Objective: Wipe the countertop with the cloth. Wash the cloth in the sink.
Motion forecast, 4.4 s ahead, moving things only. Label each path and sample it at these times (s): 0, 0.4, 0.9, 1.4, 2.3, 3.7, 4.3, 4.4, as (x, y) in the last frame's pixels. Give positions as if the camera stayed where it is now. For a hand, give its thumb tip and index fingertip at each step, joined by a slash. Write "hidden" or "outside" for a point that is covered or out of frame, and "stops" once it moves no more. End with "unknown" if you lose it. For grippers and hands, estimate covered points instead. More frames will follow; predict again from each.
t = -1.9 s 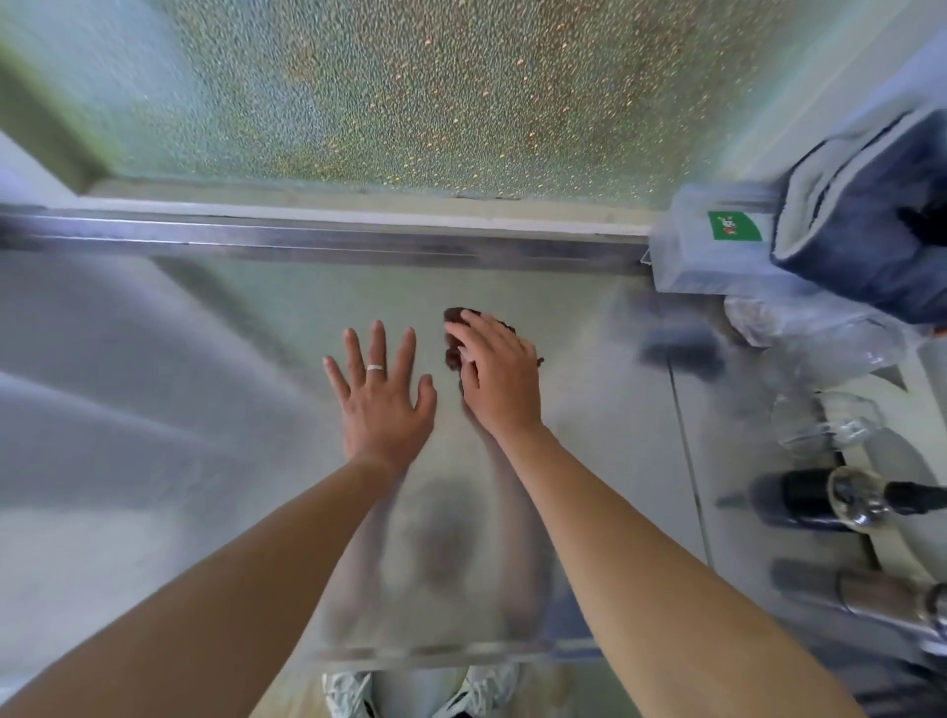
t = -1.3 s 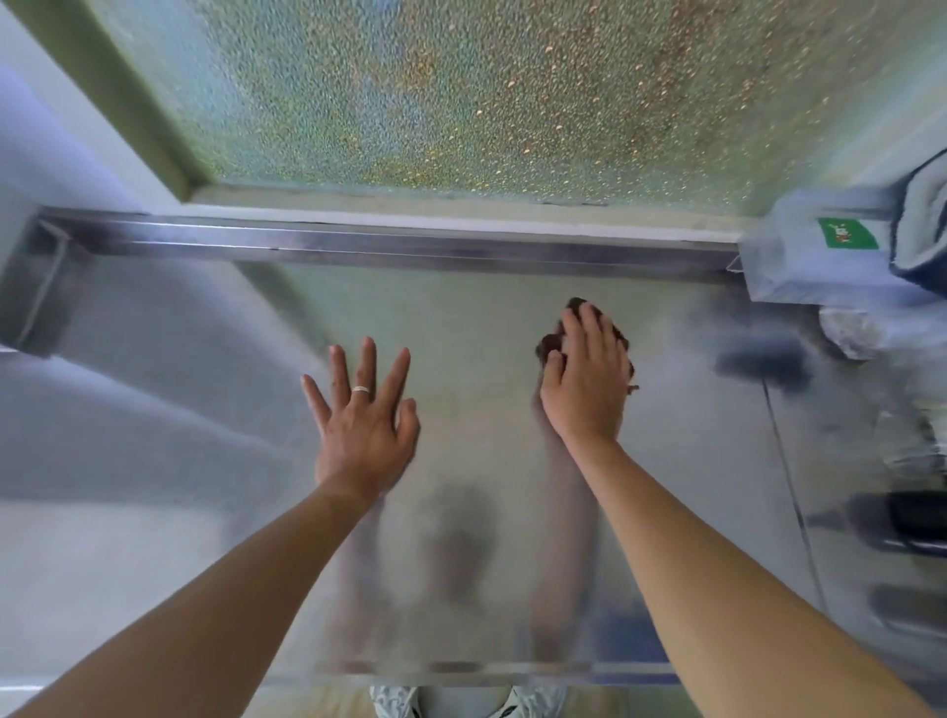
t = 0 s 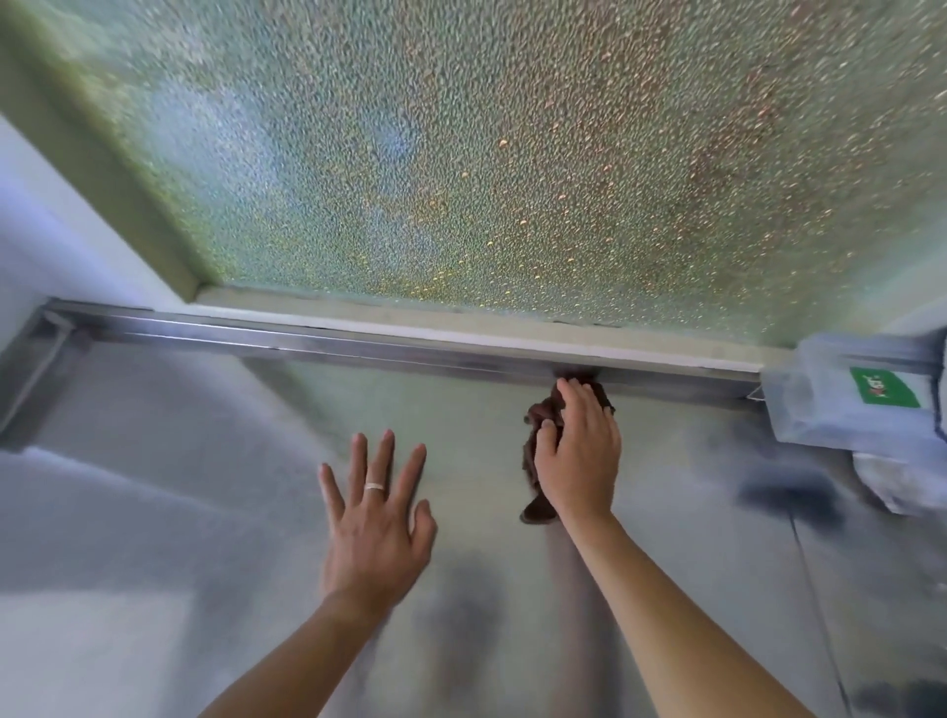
dark brown cloth: (550, 432) (414, 442) (436, 580) outside hidden hidden hidden hidden
left hand: (418, 503)/(415, 448) (394, 519)/(390, 481) (367, 568)/(374, 513) (440, 712)/(444, 695) unknown
right hand: (555, 421)/(563, 385) (413, 423)/(401, 389) (452, 537)/(410, 558) outside unknown

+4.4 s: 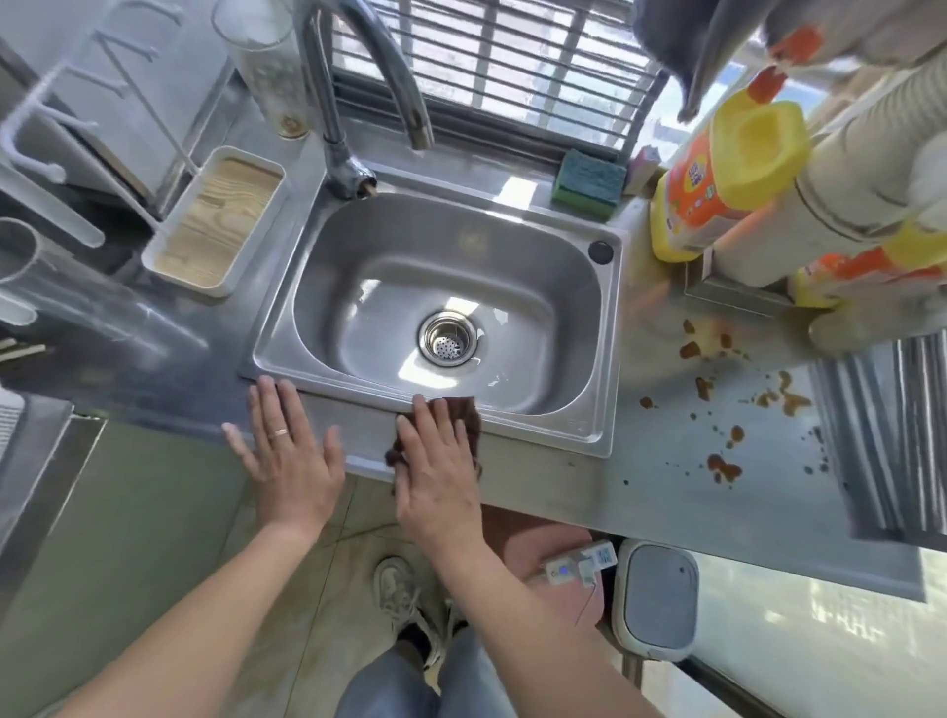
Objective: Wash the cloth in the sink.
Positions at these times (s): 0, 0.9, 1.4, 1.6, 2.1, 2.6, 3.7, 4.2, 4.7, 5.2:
dark brown cloth: (441, 429) (713, 470) (666, 436) (662, 395) (776, 393) (746, 444) (740, 413) (834, 451) (803, 446) (807, 423)
left hand: (327, 428)/(278, 387) (585, 459)/(585, 408) (607, 442)/(609, 392) (602, 449)/(607, 391) (605, 454)/(620, 398) (651, 432)/(672, 387) stops
right hand: (401, 460)/(403, 419) (708, 481)/(707, 447) (635, 454)/(638, 411) (632, 409)/(631, 375) (755, 398)/(761, 376) (708, 457)/(712, 424) (712, 421)/(711, 392) (812, 446)/(823, 423) (869, 421)/(828, 405) (769, 429)/(796, 396)

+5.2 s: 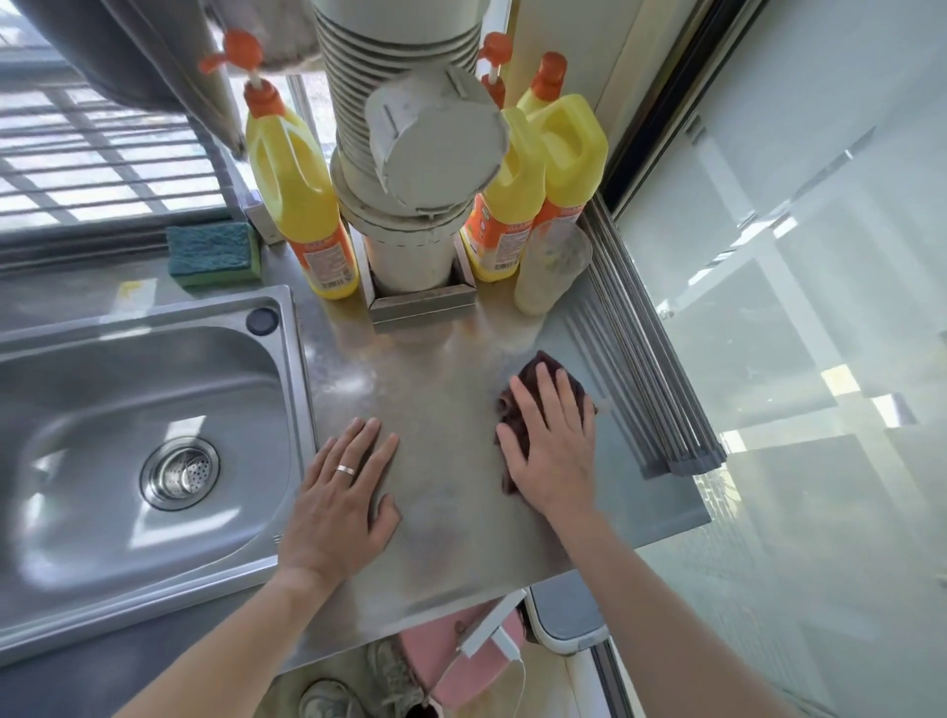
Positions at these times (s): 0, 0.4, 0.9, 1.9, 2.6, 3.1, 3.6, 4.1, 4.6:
dark brown cloth: (539, 403) (476, 363) (449, 395) (518, 363) (484, 340) (471, 358) (544, 419) (423, 444) (599, 470)
right hand: (508, 426)/(519, 379) (456, 383)/(461, 351) (431, 398)/(443, 361) (524, 360)/(515, 338) (491, 334)/(491, 313) (481, 354)/(472, 337) (561, 409)/(559, 385) (432, 436)/(413, 411) (604, 480)/(605, 445)

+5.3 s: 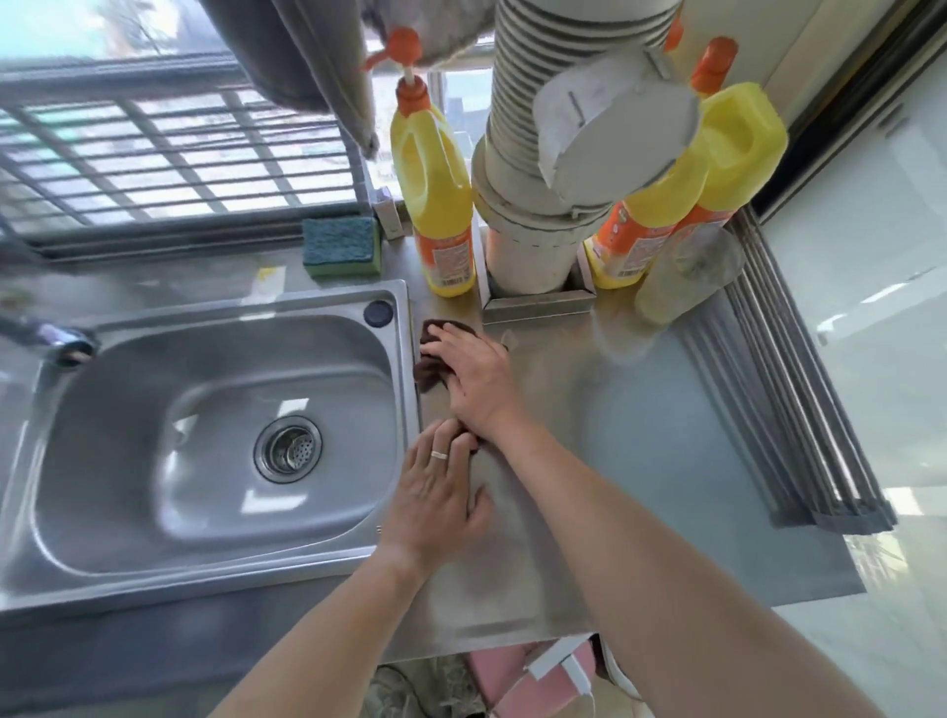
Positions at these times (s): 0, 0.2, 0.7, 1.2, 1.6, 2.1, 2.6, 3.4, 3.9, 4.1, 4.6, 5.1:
dark brown cloth: (441, 355) (433, 350) (448, 514) (429, 388) (448, 463) (630, 484) (501, 377) (541, 464) (355, 508) (237, 483) (202, 404) (155, 418)
left hand: (480, 493)/(472, 451) (480, 494)/(473, 454) (391, 605)/(409, 544) (396, 633)/(428, 566) (397, 633)/(430, 567) (456, 563)/(473, 496) (459, 569)/(475, 496) (455, 566)/(471, 502) (204, 601)/(210, 556) (122, 545)/(131, 509) (79, 346)/(101, 359) (92, 346)/(59, 355)
right hand: (452, 376)/(429, 355) (444, 373)/(422, 352) (462, 533)/(434, 490) (434, 394)/(424, 364) (460, 482)/(438, 443) (645, 486)/(618, 449) (487, 384)/(499, 353) (546, 462)/(534, 435) (349, 459)/(352, 464) (226, 444)/(231, 448) (188, 373)/(193, 380) (134, 384)/(140, 371)

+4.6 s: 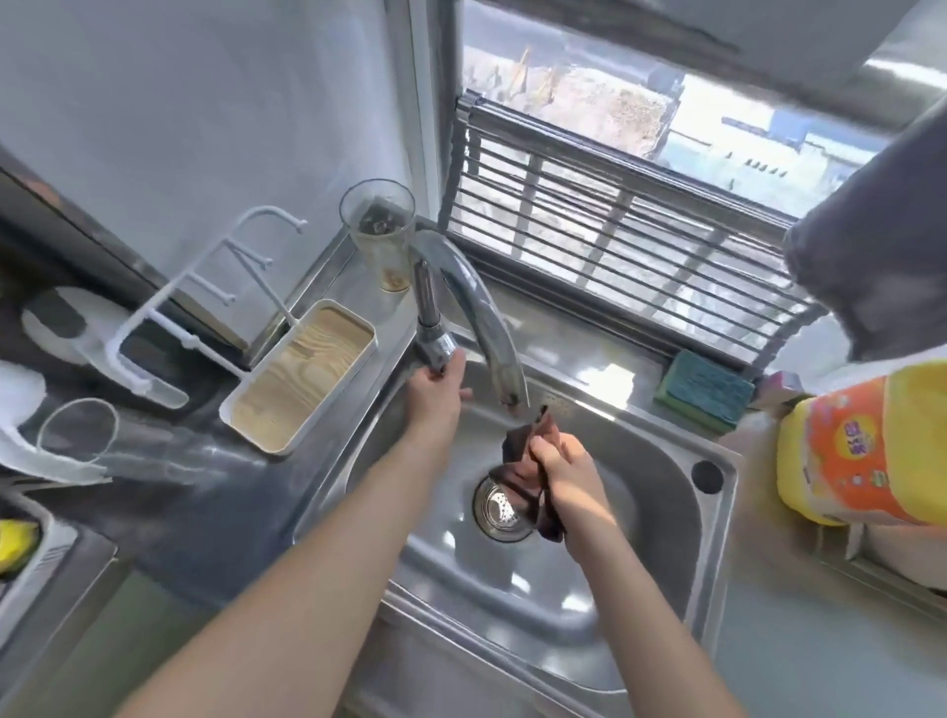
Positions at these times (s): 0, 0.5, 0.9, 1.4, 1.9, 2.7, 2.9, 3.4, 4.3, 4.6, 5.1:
dark brown cloth: (527, 474) (493, 469) (504, 488) (507, 481) (498, 480) (494, 471) (503, 505) (518, 507) (518, 491) (503, 482) (498, 486)
left hand: (458, 362)/(457, 374) (464, 365)/(447, 366) (455, 363)/(449, 370) (506, 463)/(521, 473) (497, 444)/(486, 454) (475, 439)/(493, 456) (464, 454)/(495, 468) (485, 449)/(502, 460) (515, 480)/(502, 460) (484, 443)/(515, 470) (466, 436)/(475, 446)
right hand: (530, 439)/(526, 445) (488, 425)/(495, 415) (498, 457)/(504, 432) (530, 427)/(518, 432) (530, 430)/(516, 449) (531, 446)/(550, 487) (511, 453)/(504, 473) (514, 462)/(516, 485) (545, 467)/(536, 464) (492, 469)/(504, 479) (533, 452)/(517, 461)

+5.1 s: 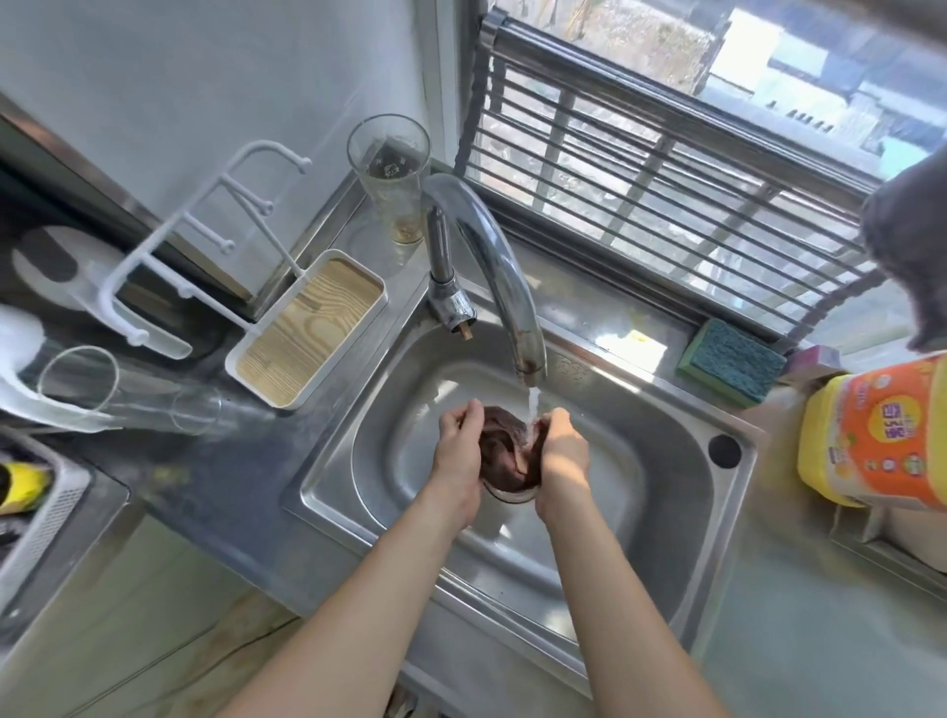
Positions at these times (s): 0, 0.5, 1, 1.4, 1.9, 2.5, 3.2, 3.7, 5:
dark brown cloth: (507, 450) (512, 483) (500, 450) (509, 472) (507, 442) (510, 441) (531, 461) (502, 440) (525, 449)
left hand: (477, 399)/(485, 409) (512, 406)/(535, 422) (483, 398)/(501, 409) (507, 406)/(520, 432) (491, 405)/(513, 417) (457, 400)/(466, 400) (491, 432)/(497, 424) (488, 437)/(502, 423) (502, 391)/(537, 420)
right hand: (545, 418)/(528, 426) (517, 389)/(514, 421) (497, 417)/(487, 409) (530, 390)/(518, 422) (496, 409)/(499, 411) (553, 428)/(534, 424) (568, 416)/(565, 426) (517, 476)/(505, 416) (526, 399)/(525, 433)

